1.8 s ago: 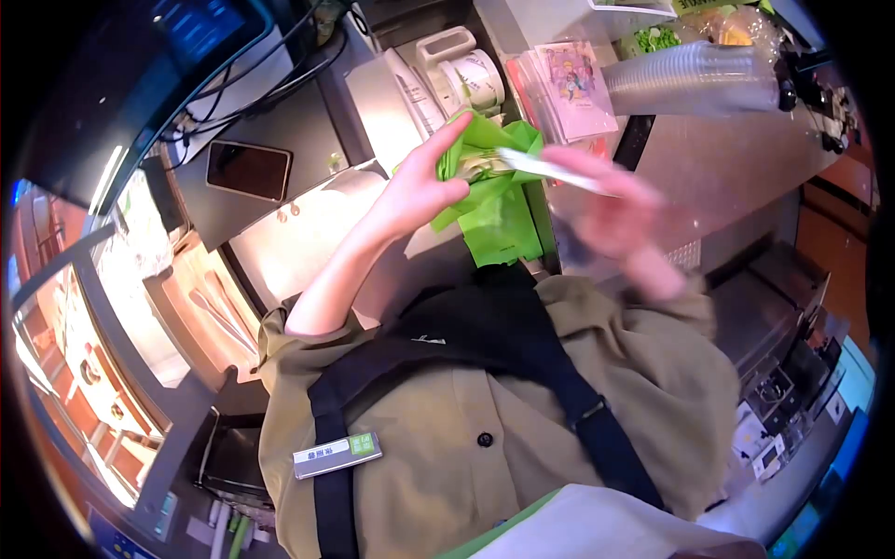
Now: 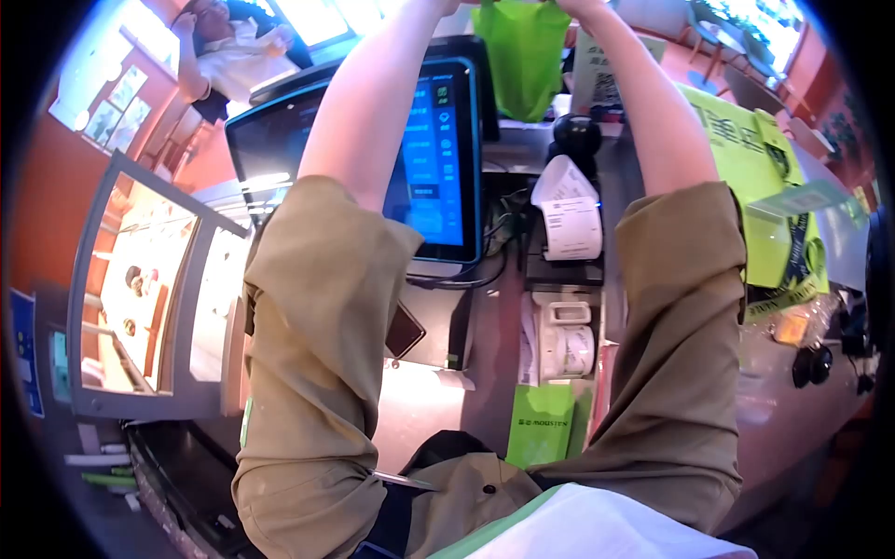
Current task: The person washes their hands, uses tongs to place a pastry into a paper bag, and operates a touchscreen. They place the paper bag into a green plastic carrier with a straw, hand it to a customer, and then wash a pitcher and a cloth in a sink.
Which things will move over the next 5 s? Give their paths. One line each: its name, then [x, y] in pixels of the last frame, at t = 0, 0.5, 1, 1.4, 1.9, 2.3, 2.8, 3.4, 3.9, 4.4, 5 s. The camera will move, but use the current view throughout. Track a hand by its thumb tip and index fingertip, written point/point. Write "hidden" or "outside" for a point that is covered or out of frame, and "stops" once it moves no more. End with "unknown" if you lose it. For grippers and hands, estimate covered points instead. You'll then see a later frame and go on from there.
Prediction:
round black barcode scanner: [576, 138] [576, 138] [576, 138] [576, 138] [576, 138] [576, 138] [576, 138] [576, 138] [576, 138] [563, 137] [468, 330]

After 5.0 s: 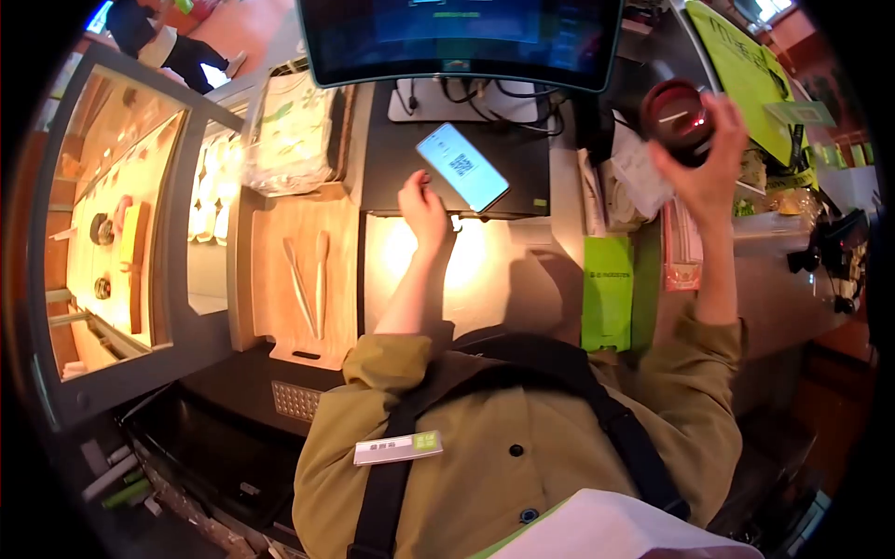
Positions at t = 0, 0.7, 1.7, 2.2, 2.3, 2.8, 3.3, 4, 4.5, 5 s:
round black barcode scanner: [677, 117] [483, 131] [638, 8] [636, 13] [637, 14] hidden hidden hidden hidden hidden
left hand: [427, 190]/[425, 173] [451, 214]/[449, 190] [381, 168]/[366, 161] [384, 165]/[367, 160] [384, 166]/[367, 160] [383, 167]/[368, 161] [380, 169]/[364, 165] [733, 396]/[740, 386] [722, 504]/[722, 502] [672, 546]/[676, 543]
right hand: [660, 138]/[705, 97] [494, 186]/[458, 146] outside [620, 8]/[655, 10] [618, 9]/[653, 14] outside [676, 98]/[714, 90] [658, 516]/[659, 511] [682, 553]/[680, 551] outside

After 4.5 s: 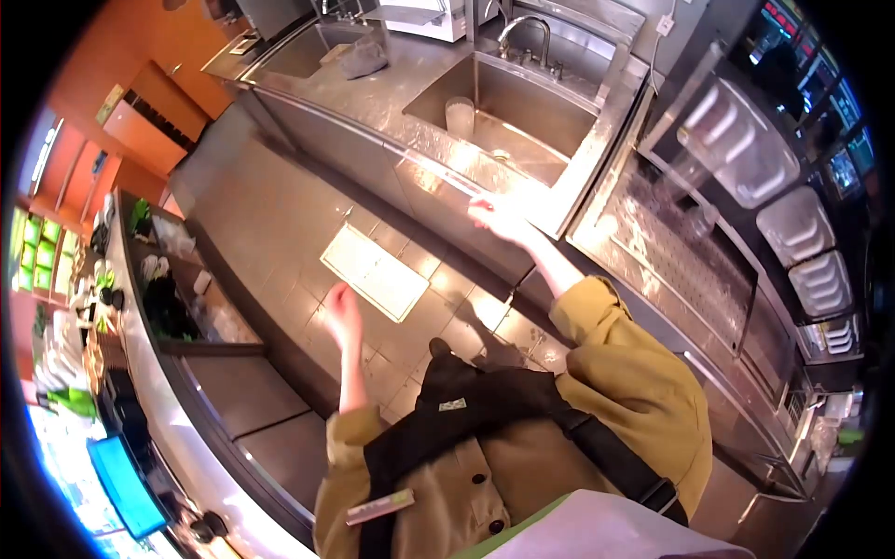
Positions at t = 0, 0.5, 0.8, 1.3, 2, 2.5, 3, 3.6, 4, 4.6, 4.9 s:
tall clear plastic pitcher: [460, 117] [461, 112] [468, 112] [483, 140] [491, 89] [476, 95] [487, 118] [520, 95] [686, 196] [743, 263] [753, 259]
grey cloth: [362, 56] [362, 56] [362, 56] [362, 56] [362, 56] [362, 56] [362, 56] [368, 56] [375, 68] [433, 80] [438, 89]
left hand: [350, 292]/[347, 286] [468, 120]/[457, 116] [473, 113]/[462, 114] [474, 108]/[469, 122] [494, 87]/[489, 68] [484, 94]/[481, 70] [460, 93]/[468, 109] [376, 61]/[370, 55] [370, 50]/[366, 52] [424, 65]/[430, 73] [427, 75]/[435, 79]
right hand: [474, 216]/[474, 211] [527, 112]/[535, 115] [544, 89]/[546, 93] [497, 128]/[486, 141] [557, 73]/[564, 70] [568, 91]/[583, 94] [507, 94]/[529, 105] [514, 70]/[547, 78] [701, 160]/[734, 192] [774, 233]/[793, 262] [635, 214]/[647, 200]

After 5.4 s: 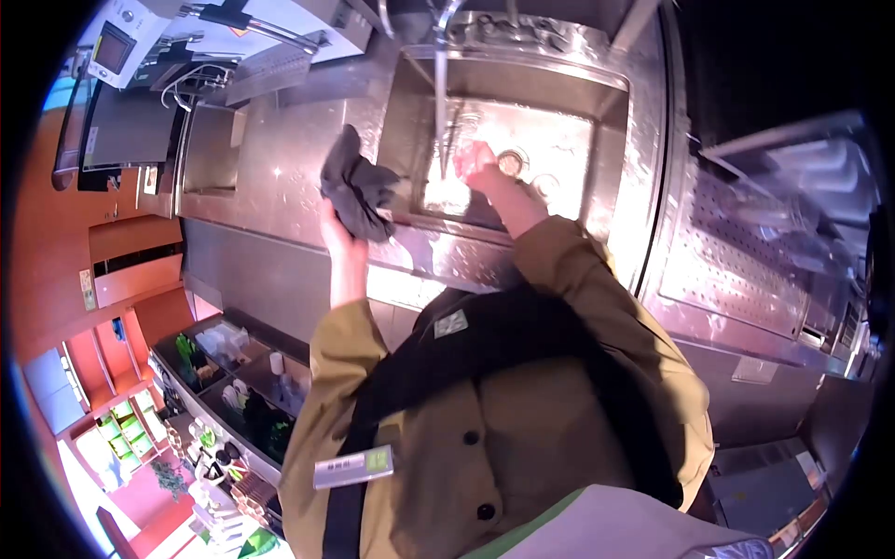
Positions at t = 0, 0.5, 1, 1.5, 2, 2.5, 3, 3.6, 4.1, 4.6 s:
clear measuring jug with handle: [762, 224] [762, 224] [762, 224] [762, 224] [762, 224] [762, 224] [773, 198] [454, 121] [492, 121] [575, 150]
grey cloth: [358, 186] [328, 163] [416, 141] [524, 176] [546, 173] [519, 184] [405, 202] [305, 166] [309, 174] [322, 171]
small clear measuring cup: [468, 158] [439, 157] [734, 259] [776, 216] hidden hidden hidden hidden hidden hidden
left hand: [330, 195]/[339, 182] [305, 165]/[321, 150] [375, 133]/[394, 120] [492, 177]/[495, 150] [523, 182]/[525, 156] [489, 189]/[490, 160] [374, 214]/[380, 190] [309, 183]/[300, 179] [295, 178]/[294, 175] [497, 172]/[468, 110]
right hand: [472, 145]/[465, 149] [451, 133]/[445, 141] [734, 258]/[738, 254] [778, 223]/[792, 220] [863, 286]/[872, 288] [847, 261]/[851, 254] [777, 223]/[788, 225] [449, 129]/[468, 124] [518, 149]/[499, 158] [631, 206]/[601, 199]

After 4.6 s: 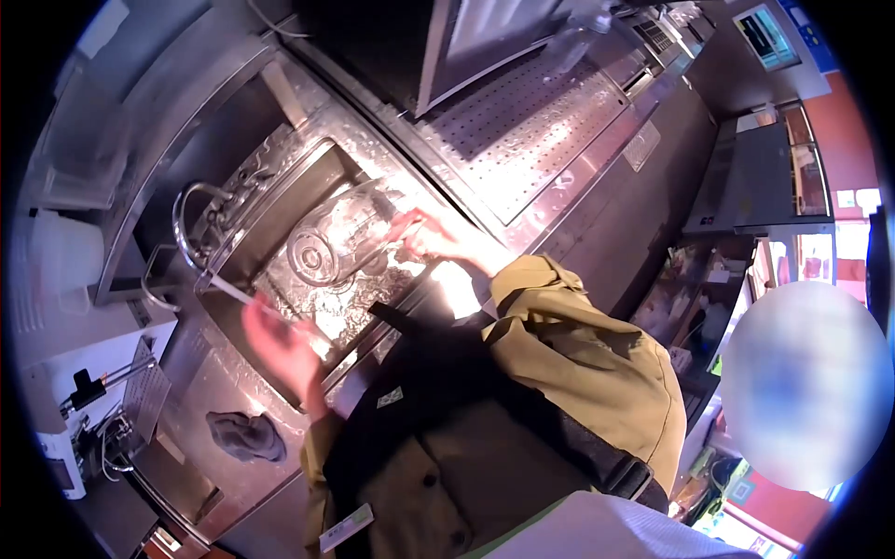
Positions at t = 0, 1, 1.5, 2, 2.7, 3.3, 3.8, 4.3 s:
round clear plastic lid: [370, 260] [370, 260] [372, 253] [404, 246] [285, 298] [286, 301] [285, 311] [305, 283]
left hand: [306, 330]/[249, 320] [429, 169]/[419, 167] [377, 245]/[373, 242] [370, 250]/[389, 249] [295, 312]/[289, 305] [276, 296]/[283, 296] [291, 304]/[274, 321] [299, 297]/[290, 284]
right hand: [407, 223]/[388, 245] [526, 136]/[518, 139] [413, 214]/[408, 213] [417, 250]/[420, 257] [439, 243]/[424, 241] [422, 267]/[415, 265] [264, 262]/[276, 259] [267, 215]/[281, 205]

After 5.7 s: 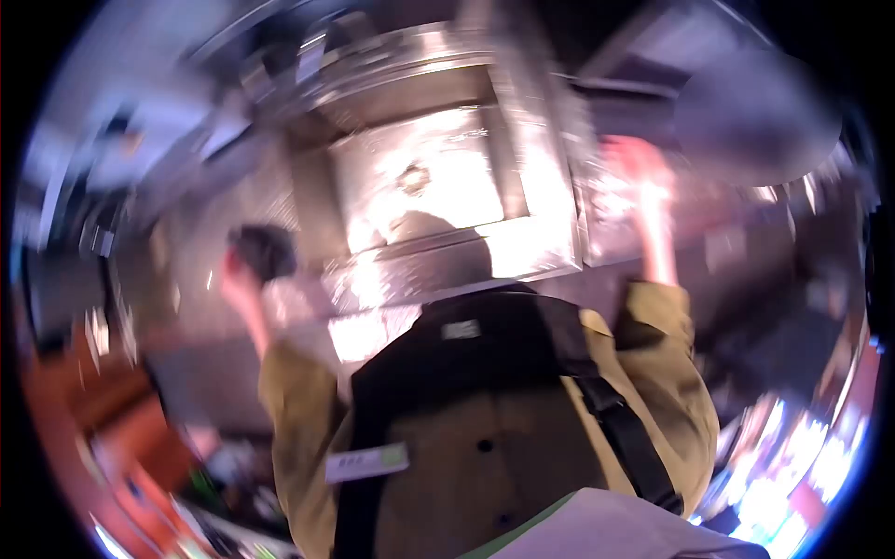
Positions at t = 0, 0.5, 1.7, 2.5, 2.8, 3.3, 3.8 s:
grey cloth: [260, 253] [701, 247] [645, 193] [549, 120] [496, 202] [290, 262] [175, 300]
left hand: [241, 254]/[239, 246] [695, 297]/[700, 261] [674, 285]/[675, 275] [461, 373]/[454, 360] [375, 378]/[370, 369] [302, 440]/[302, 435] [222, 468]/[226, 462]
right hand: [629, 160]/[623, 154] [725, 260]/[714, 246] [623, 192]/[641, 172] [519, 134]/[521, 111] [459, 171]/[452, 154] [254, 281]/[248, 258] [138, 302]/[139, 288]

